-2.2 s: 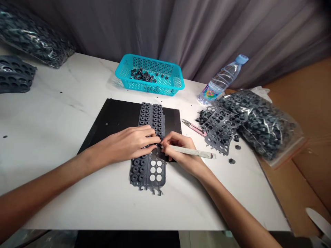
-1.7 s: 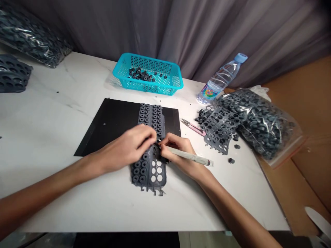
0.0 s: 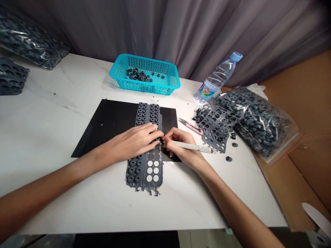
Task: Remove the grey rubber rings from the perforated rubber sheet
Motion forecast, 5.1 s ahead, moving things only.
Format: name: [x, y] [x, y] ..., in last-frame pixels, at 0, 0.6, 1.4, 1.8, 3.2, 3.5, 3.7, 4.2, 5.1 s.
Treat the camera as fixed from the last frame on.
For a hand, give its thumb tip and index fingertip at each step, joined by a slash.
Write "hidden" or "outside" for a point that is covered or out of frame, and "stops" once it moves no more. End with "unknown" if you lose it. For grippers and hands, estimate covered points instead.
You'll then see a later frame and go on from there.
grey perforated rubber sheet with rings: [146, 147] [150, 137] [152, 143] [152, 143] stops
white craft knife: [188, 146] [189, 148] [193, 143] [195, 144] [193, 147] [193, 146] [192, 146] [193, 146] [201, 147]
left hand: [158, 140]/[158, 140] [152, 120]/[150, 124] [156, 140]/[159, 137] [160, 139]/[161, 136] [159, 139]/[164, 139] [161, 139]/[164, 139] [159, 139]/[165, 138] [162, 139]/[164, 139] [138, 111]/[136, 116]
right hand: [166, 143]/[167, 142] [165, 143]/[167, 145] [170, 142]/[170, 140] [173, 139]/[171, 138] [170, 141]/[170, 142] [170, 141]/[170, 142] [170, 141]/[170, 141] [169, 141]/[170, 142] [176, 134]/[177, 137]

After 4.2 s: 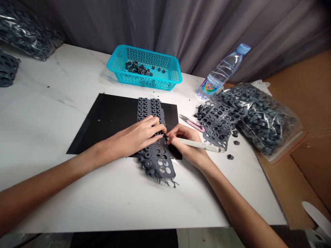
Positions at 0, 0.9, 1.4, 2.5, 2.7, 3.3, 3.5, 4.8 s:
white craft knife: [194, 144] [203, 144] [197, 142] [190, 139] [191, 138] [190, 139] [188, 139] [196, 136]
left hand: [162, 136]/[164, 136] [137, 105]/[134, 111] [151, 113]/[144, 121] [156, 134]/[156, 132] [155, 134]/[155, 132] [158, 134]/[157, 135] [155, 134]/[156, 139] [169, 107]/[159, 119]
right hand: [169, 138]/[170, 139] [176, 131]/[178, 134] [171, 130]/[172, 133] [166, 136]/[167, 135] [166, 136]/[166, 134] [165, 136]/[166, 136] [164, 135]/[167, 137] [171, 132]/[173, 131]

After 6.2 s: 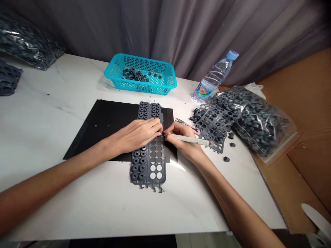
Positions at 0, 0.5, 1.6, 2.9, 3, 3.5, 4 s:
left hand: [160, 132]/[157, 134] [138, 100]/[134, 104] [143, 127]/[151, 139] [144, 130]/[154, 142] [143, 129]/[152, 142] [140, 126]/[158, 136] [145, 133]/[156, 135]
right hand: [166, 135]/[168, 137] [166, 135]/[169, 137] [172, 126]/[172, 129] stops

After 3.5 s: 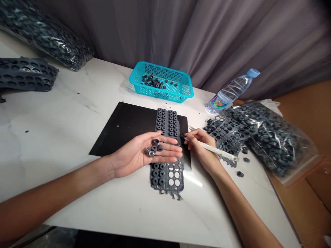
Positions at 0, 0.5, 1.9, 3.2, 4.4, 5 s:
white craft knife: [210, 147] [210, 148] [210, 148] [205, 148] [201, 148] [200, 152]
left hand: [161, 131]/[178, 143] [164, 138]/[175, 142] [162, 131]/[173, 148] [177, 127]/[177, 128] [171, 141]/[173, 138] [169, 142]/[171, 143]
right hand: [187, 134]/[187, 137] [187, 135]/[187, 137] [187, 135]/[186, 137] [182, 140]/[183, 141] [181, 141]/[180, 142] [178, 143]/[180, 145]

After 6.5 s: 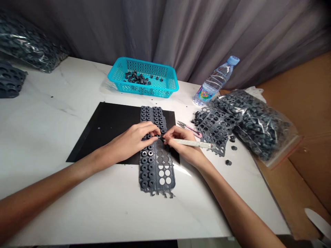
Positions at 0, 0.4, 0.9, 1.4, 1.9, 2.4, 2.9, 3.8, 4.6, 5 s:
grey perforated rubber sheet with rings: [155, 149] [155, 149] [155, 150] [155, 150] [155, 151] [155, 151] [155, 151] [155, 151] [140, 158] [139, 159]
white craft knife: [190, 143] [190, 144] [189, 145] [188, 151] [197, 145] [196, 144] [196, 166] [203, 118] [209, 115] [193, 135]
grey rubber ring: [162, 138] [162, 138] [162, 138] [154, 129] [145, 118] [150, 132] [157, 138] hidden hidden hidden
left hand: [159, 136]/[159, 137] [158, 137]/[159, 137] [158, 137]/[159, 136] [156, 140]/[159, 142] [146, 114]/[147, 114] [151, 127]/[159, 131] [158, 134]/[165, 138] [161, 157]/[160, 129] [152, 147]/[147, 130] [151, 143]/[156, 138]
right hand: [167, 140]/[166, 140] [166, 140]/[166, 142] [167, 141]/[166, 142] [164, 142]/[167, 145] [171, 135]/[171, 137] [171, 133]/[172, 134] [185, 129]/[174, 135] [206, 110]/[204, 112] [211, 104]/[212, 107] [171, 122]/[169, 133]

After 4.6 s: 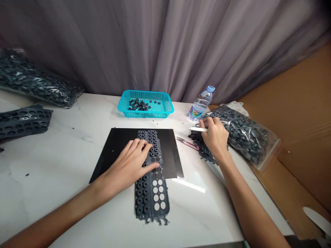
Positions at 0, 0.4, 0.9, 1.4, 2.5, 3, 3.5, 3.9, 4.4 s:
white craft knife: [202, 130] [191, 149] [184, 155] [182, 156] [183, 161] [187, 157] [182, 157] stops
grey rubber ring: hidden hidden [160, 154] [160, 154] hidden [143, 138] hidden hidden hidden
left hand: [158, 162]/[152, 148] [157, 159]/[161, 154] [156, 155]/[158, 155] [156, 156]/[158, 155] [153, 155]/[157, 156] [144, 137]/[145, 139] [146, 140]/[146, 147] [152, 153]/[152, 153] [153, 156]/[155, 154]
right hand: [202, 121]/[203, 123] [171, 141]/[171, 149] [164, 154]/[165, 154] [163, 155]/[164, 155] [162, 156]/[164, 159] [165, 152]/[166, 154] [161, 155]/[162, 156] stops

